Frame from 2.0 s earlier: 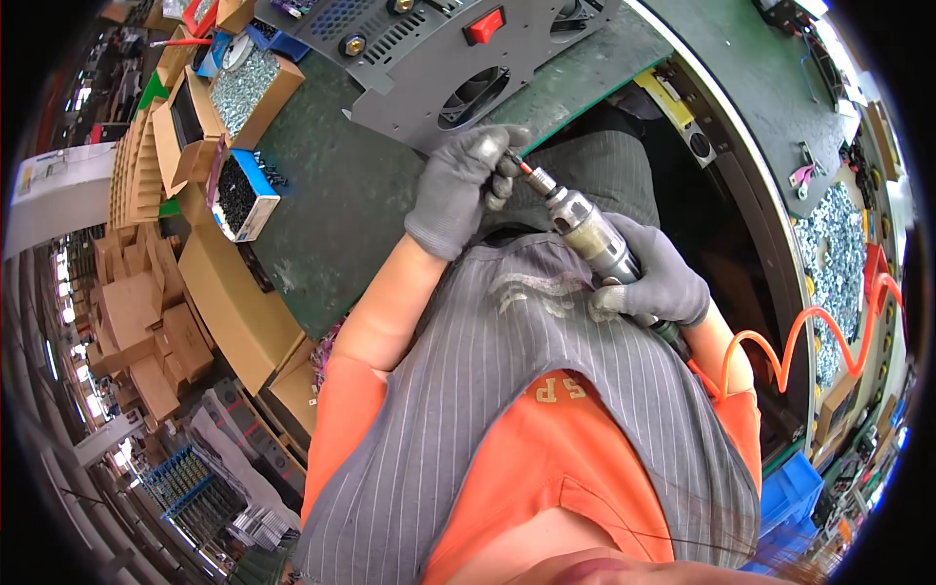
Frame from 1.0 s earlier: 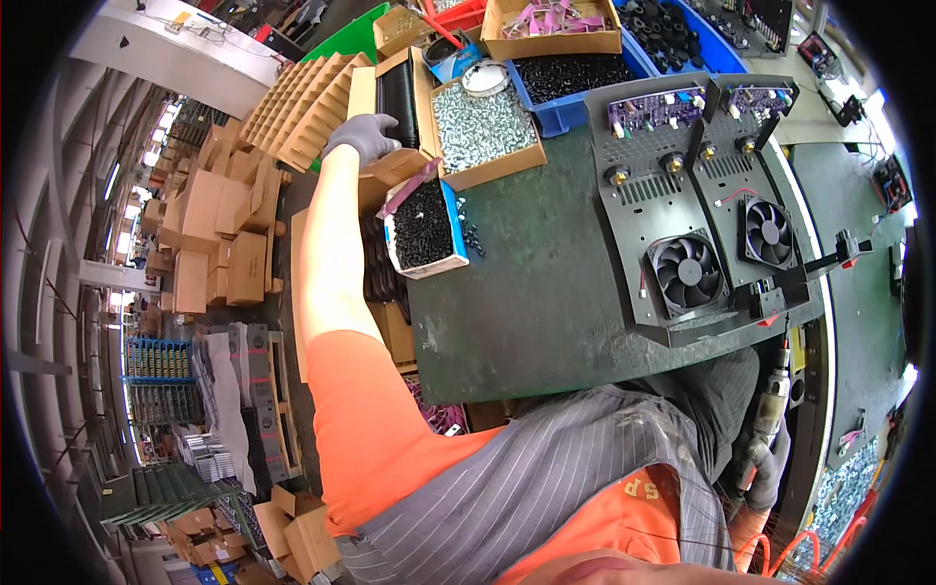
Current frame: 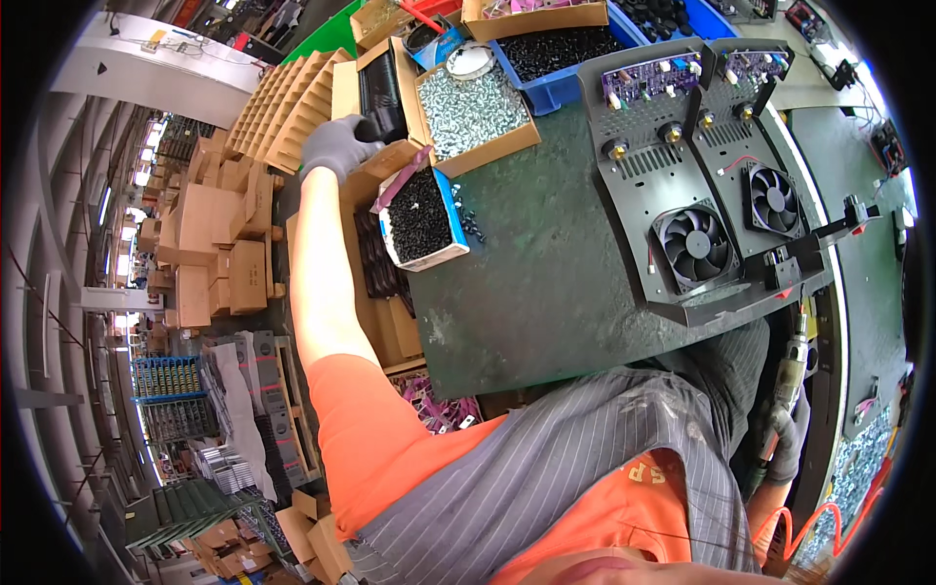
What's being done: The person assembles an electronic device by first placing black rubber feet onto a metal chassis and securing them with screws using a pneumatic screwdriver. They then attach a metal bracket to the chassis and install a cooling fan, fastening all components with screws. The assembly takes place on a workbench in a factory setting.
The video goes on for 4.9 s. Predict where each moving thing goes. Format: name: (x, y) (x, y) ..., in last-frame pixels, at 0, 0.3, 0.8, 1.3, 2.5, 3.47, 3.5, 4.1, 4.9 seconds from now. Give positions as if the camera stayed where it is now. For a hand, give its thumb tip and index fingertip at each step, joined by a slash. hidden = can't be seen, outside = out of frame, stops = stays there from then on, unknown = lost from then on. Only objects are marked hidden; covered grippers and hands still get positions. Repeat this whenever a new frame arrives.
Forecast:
pneumatic screwdriver: (787, 383) (783, 382) (782, 389) (776, 393) (764, 403) (740, 435) (744, 431) (771, 388) (773, 391)
stack of black wire fan grilles: (380, 123) (355, 115) (467, 182) (520, 190) (519, 179) stops
black wire fan grille: hidden hidden hidden hidden (468, 168) (701, 355) (706, 353) (729, 309) (712, 292)
left hand: (382, 145)/(364, 122) (355, 140)/(344, 119) (459, 207)/(454, 170) (502, 187)/(494, 172) (472, 161)/(456, 150) (699, 374)/(671, 366) (702, 372)/(675, 363) (696, 346)/(691, 331) (695, 223)/(684, 214)
right hand: (783, 412)/(780, 377) (775, 417)/(773, 380) (773, 425)/(774, 384) (768, 428)/(767, 392) (749, 451)/(755, 397) (724, 487)/(733, 419) (726, 484)/(735, 417) (756, 441)/(758, 379) (760, 446)/(757, 388)

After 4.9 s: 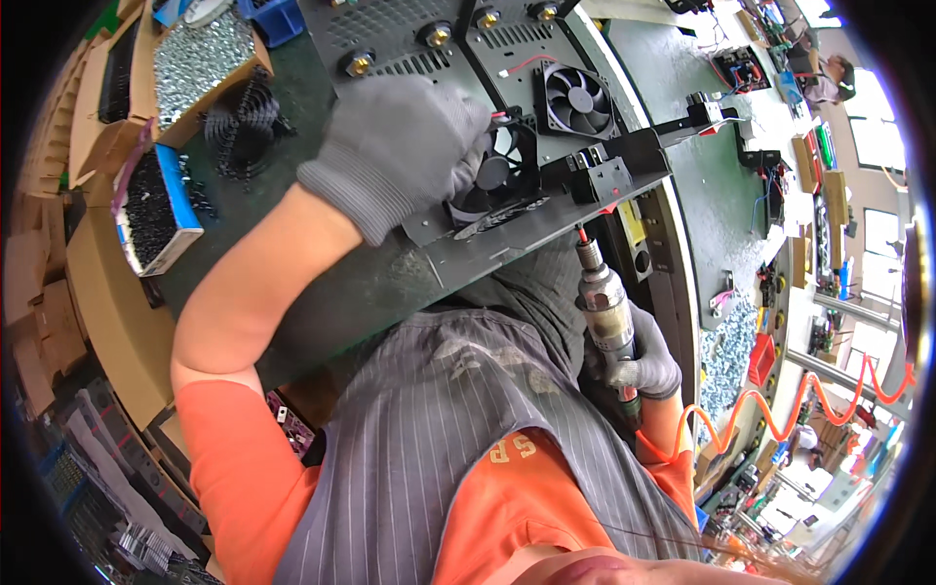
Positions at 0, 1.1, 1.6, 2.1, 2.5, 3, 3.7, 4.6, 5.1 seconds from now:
pneumatic screwdriver: (608, 314) (623, 341) (620, 331) (611, 316) (544, 311) (520, 322) (526, 315) (507, 383) (510, 387)
black wire fan grille: (500, 216) (504, 216) (509, 216) (513, 217) (516, 217) (510, 240) stops
black cooling fan: (494, 165) (524, 198) (540, 209) (497, 209) (480, 207) (471, 195) hidden hidden hidden
left hand: (467, 135)/(450, 126) (517, 169)/(490, 190) (528, 187)/(506, 194) (520, 206)/(515, 201) (431, 207)/(438, 168) (383, 188)/(399, 151) (316, 221)/(338, 201) (392, 269)/(414, 258) (428, 291)/(435, 279)
right hand: (610, 380)/(586, 311) (620, 395)/(599, 324) (614, 389)/(598, 319) (605, 385)/(589, 307) (534, 351)/(528, 302) (518, 371)/(507, 318) (518, 357)/(514, 307) (511, 439)/(491, 375) (512, 438)/(499, 383)

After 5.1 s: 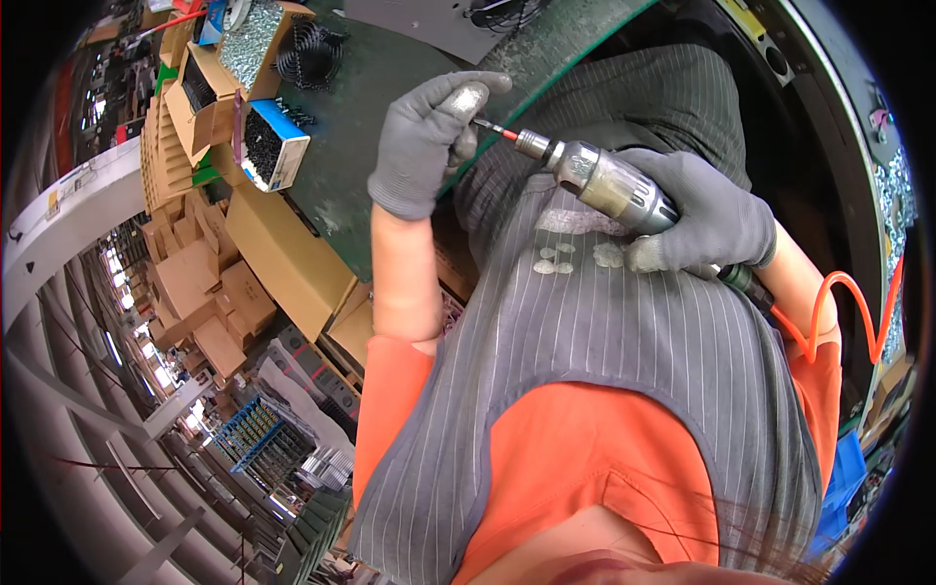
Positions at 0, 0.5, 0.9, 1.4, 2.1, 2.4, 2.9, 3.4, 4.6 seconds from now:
pneumatic screwdriver: (622, 192) (652, 136) (634, 136) (615, 123) (630, 155) (593, 152) (577, 154) (586, 166) (610, 134)
left hand: (479, 90)/(498, 85) (496, 55)/(432, 25) (501, 37)/(466, 13) (500, 48)/(471, 27) (377, 70)/(394, 50) (399, 76)/(408, 54) (402, 92)/(434, 97) (409, 84)/(443, 128) (440, 25)/(462, 27)
right hand: (631, 262)/(611, 192) (656, 204)/(637, 141) (645, 200)/(614, 134) (622, 187)/(598, 130) (637, 226)/(615, 146) (603, 217)/(579, 148) (591, 223)/(567, 157) (600, 238)/(575, 175) (614, 180)/(598, 140)

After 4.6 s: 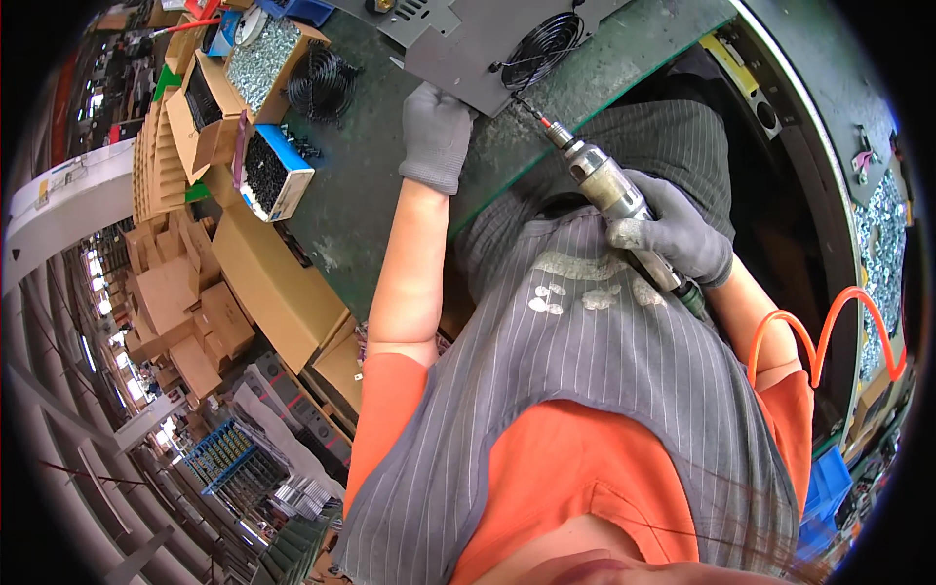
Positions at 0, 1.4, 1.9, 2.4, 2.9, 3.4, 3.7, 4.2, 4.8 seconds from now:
pneumatic screwdriver: (611, 193) (593, 211) (608, 227) (673, 175) (647, 158) (646, 149) (653, 144) (657, 174) (638, 216)
left hand: (458, 72)/(478, 76) (431, 129)/(446, 170) (471, 131)/(469, 171) (445, 149)/(435, 140) (476, 47)/(466, 28) (469, 42)/(464, 24) (462, 40)/(458, 21) (423, 147)/(425, 123) (494, 113)/(525, 122)
right hand: (614, 238)/(598, 196) (601, 273)/(580, 210) (627, 302)/(594, 228) (676, 219)/(658, 169) (648, 201)/(636, 159) (643, 184)/(629, 156) (653, 186)/(637, 146) (654, 216)/(641, 173) (651, 283)/(622, 213)

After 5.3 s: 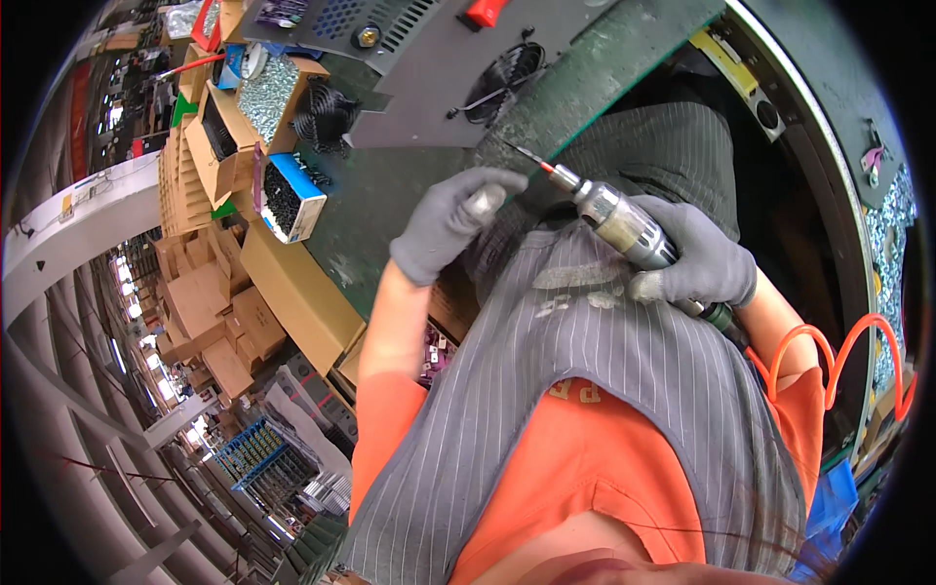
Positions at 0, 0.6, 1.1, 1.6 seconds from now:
pneumatic screwdriver: (626, 230) (640, 227) (644, 245) (662, 241)
black wire fan grille: hidden (329, 107) (402, 217) (532, 185)
left hand: (502, 194)/(515, 184) (337, 128)/(308, 109) (374, 207)/(368, 213) (516, 182)/(477, 183)
right hand: (637, 294)/(615, 224) (644, 289)/(630, 230) (652, 316)/(628, 233) (667, 321)/(649, 230)

